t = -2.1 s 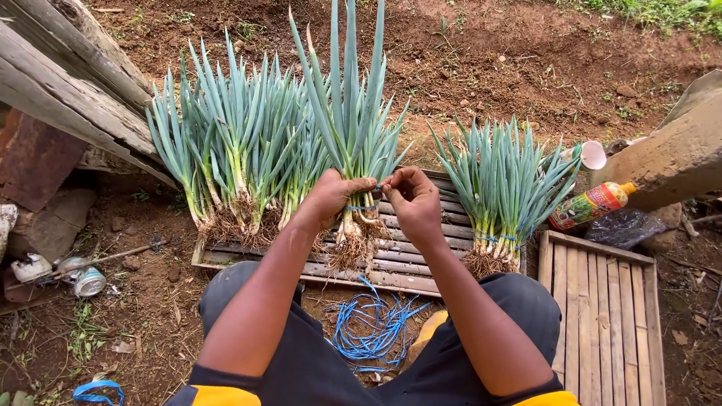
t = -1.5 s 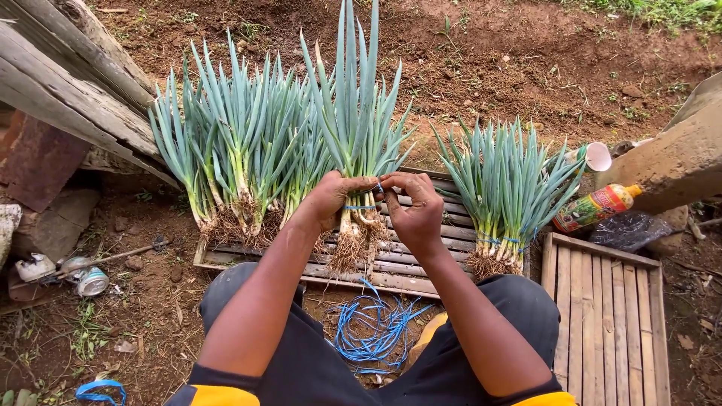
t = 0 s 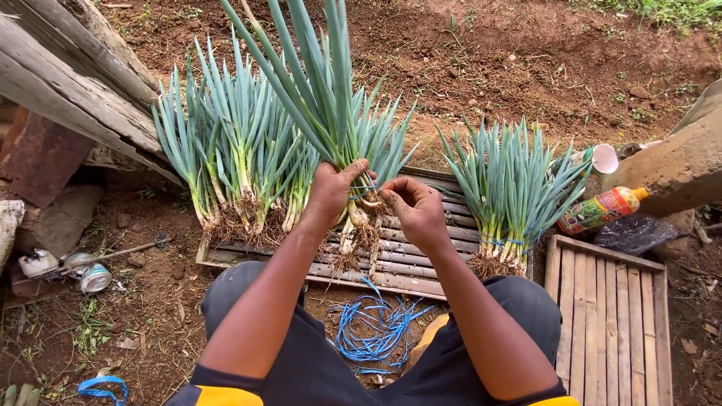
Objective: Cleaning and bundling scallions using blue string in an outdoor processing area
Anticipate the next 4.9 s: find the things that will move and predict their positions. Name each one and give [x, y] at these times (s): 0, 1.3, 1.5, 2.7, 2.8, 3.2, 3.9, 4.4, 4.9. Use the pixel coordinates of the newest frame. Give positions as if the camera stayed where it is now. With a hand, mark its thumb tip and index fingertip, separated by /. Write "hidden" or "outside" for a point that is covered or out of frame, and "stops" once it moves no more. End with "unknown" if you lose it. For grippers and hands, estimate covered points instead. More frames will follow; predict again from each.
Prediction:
scallion bunch tied with blue string: [325, 113] [320, 102] [325, 102] [349, 106] [353, 108] [373, 109] [391, 107] [381, 108] [368, 117]
left hand: [368, 161]/[361, 167] [362, 147]/[362, 153] [369, 153]/[367, 158] [384, 163]/[385, 177] [388, 166]/[392, 173] [389, 176]/[384, 158] [386, 188]/[372, 152] [401, 192]/[399, 173] [395, 188]/[389, 172]
right hand: [380, 193]/[381, 195] [382, 195]/[381, 199] [383, 190]/[382, 194] [395, 184]/[395, 185] [391, 186]/[392, 184] [396, 193]/[390, 189] [386, 194]/[383, 193] [397, 187]/[392, 184] [397, 183]/[396, 182]

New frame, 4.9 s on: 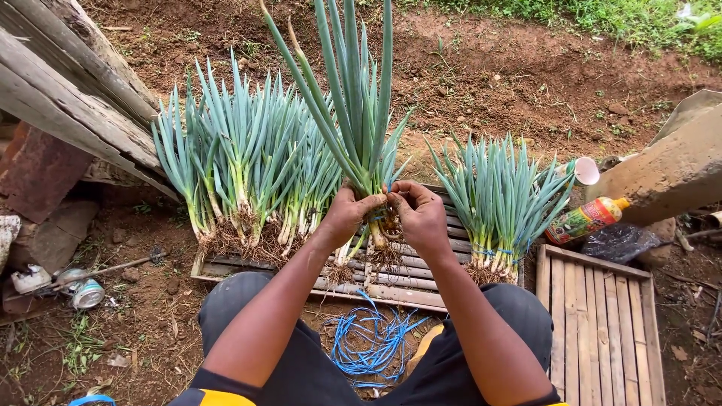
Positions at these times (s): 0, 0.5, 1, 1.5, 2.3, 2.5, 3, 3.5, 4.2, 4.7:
scallion bunch tied with blue string: [360, 131] [364, 135] [361, 134] [354, 132] [334, 130] [336, 131] [354, 132] [344, 135] [356, 136] [358, 137]
left hand: [386, 198]/[381, 183] [388, 205]/[378, 186] [388, 201]/[379, 186] [382, 192]/[382, 190] [362, 178]/[361, 179] [366, 178]/[362, 180] [373, 188]/[371, 189] [368, 184]/[368, 185] [379, 198]/[369, 188] [376, 194]/[371, 192]
right hand: [388, 192]/[387, 192] [391, 193]/[392, 191] [392, 189]/[394, 190] [388, 192]/[395, 184] [397, 202]/[386, 194] [379, 210]/[372, 201] [377, 207]/[378, 204] [378, 197]/[377, 198] [380, 197]/[383, 197] [371, 206]/[375, 206]

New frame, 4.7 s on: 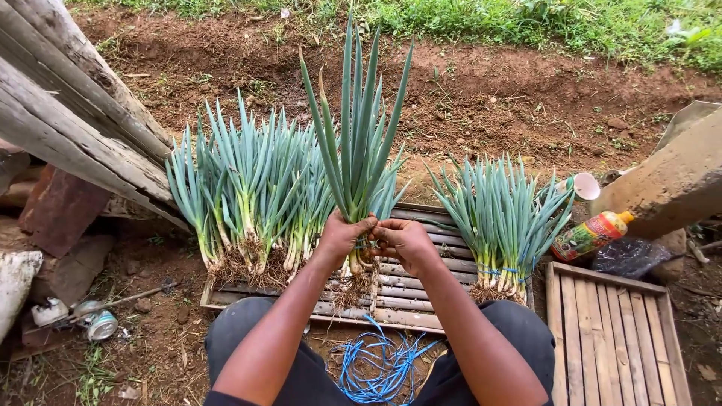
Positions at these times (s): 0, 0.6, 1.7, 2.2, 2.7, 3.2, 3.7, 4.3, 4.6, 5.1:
scallion bunch tied with blue string: [354, 165] [352, 171] [351, 165] [350, 168] [337, 164] [339, 162] [344, 165] [349, 165] [348, 166] [346, 172]
left hand: [374, 217]/[369, 216] [382, 221]/[376, 220] [381, 234]/[369, 220] [382, 228]/[376, 221] [374, 220]/[370, 216] [376, 221]/[368, 215] stops
right hand: [369, 229]/[373, 229] [375, 228]/[376, 226] [375, 222]/[376, 222] [380, 223]/[379, 223] [377, 225]/[388, 217] [376, 227]/[372, 219] [380, 227]/[375, 220] [385, 224]/[378, 222] [384, 221]/[378, 222] [381, 225]/[375, 228]

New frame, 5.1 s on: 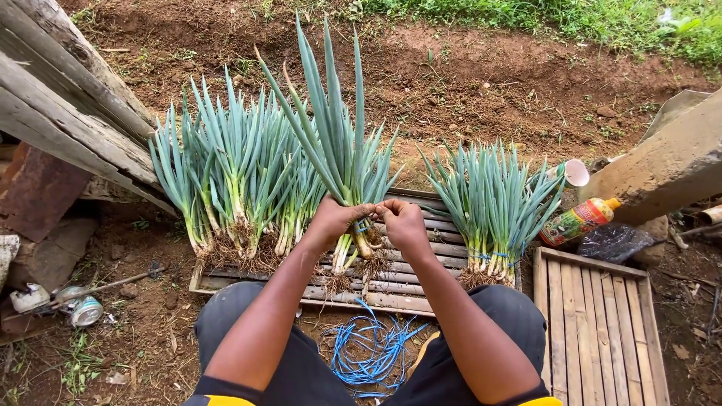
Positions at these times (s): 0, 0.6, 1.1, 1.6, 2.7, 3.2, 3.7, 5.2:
scallion bunch tied with blue string: [341, 153] [340, 156] [334, 154] [330, 157] [329, 140] [333, 137] [339, 140] [315, 138]
left hand: [375, 206]/[360, 204] [373, 208]/[359, 205] [368, 204]/[355, 205] [369, 200]/[357, 204] [366, 191]/[357, 190] [365, 185]/[350, 179] [366, 187]/[353, 180] [349, 180]/[357, 177]
right hand: [376, 208]/[370, 211] [373, 208]/[372, 211] [370, 216]/[368, 210] [368, 211]/[365, 210] [369, 212]/[371, 211] [364, 213]/[363, 214] [364, 215]/[363, 215] [363, 221]/[364, 205]

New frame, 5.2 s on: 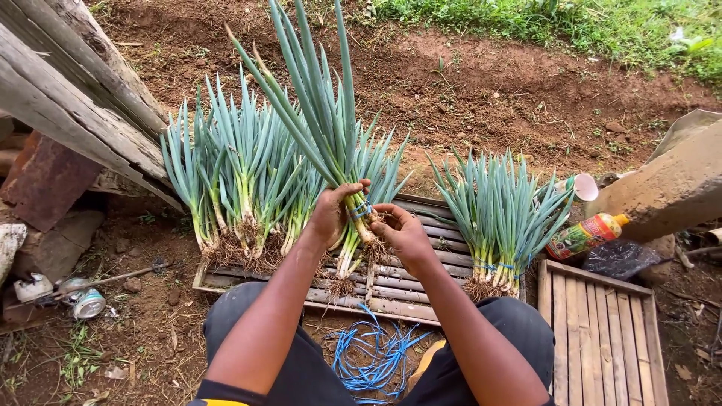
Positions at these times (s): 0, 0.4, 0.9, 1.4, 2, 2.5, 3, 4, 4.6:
scallion bunch tied with blue string: [329, 141] [324, 142] [294, 144] [298, 144] [301, 135] [355, 156] [376, 163] [405, 165] [426, 167]
left hand: [363, 185]/[370, 182] [365, 180]/[363, 181] [336, 174]/[330, 181] [337, 183]/[333, 185] [345, 177]/[331, 176] [382, 198]/[359, 196] [386, 213]/[360, 191] [391, 228]/[365, 175] [414, 228]/[410, 178]
right hand: [374, 226]/[374, 210] [384, 208]/[381, 204] [367, 220]/[371, 211] [360, 226]/[362, 211] [382, 224]/[380, 201] [371, 220]/[371, 205] [383, 211]/[383, 199] [387, 212]/[396, 196] [403, 205]/[408, 192]

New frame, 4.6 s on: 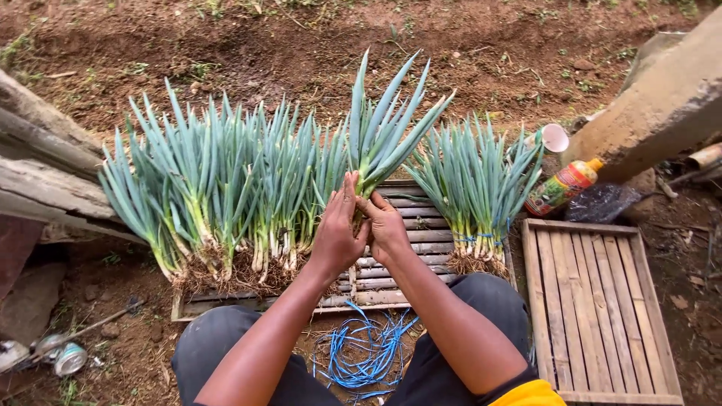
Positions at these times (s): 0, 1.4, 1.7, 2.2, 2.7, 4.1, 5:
scallion bunch tied with blue string: [372, 156] [506, 162] [510, 164] [484, 178] [482, 175] [473, 182] [458, 183]
left hand: [371, 223]/[353, 173] [492, 211]/[492, 192] [475, 219]/[471, 199] [455, 233]/[448, 217] [441, 241]/[434, 233] [450, 234]/[423, 214] [468, 227]/[443, 208]
right hand: [359, 200]/[363, 184] [489, 219]/[499, 201] [488, 215]/[505, 201] [480, 221]/[494, 202] [470, 222]/[484, 208] [475, 231]/[484, 209] [466, 252]/[471, 247]

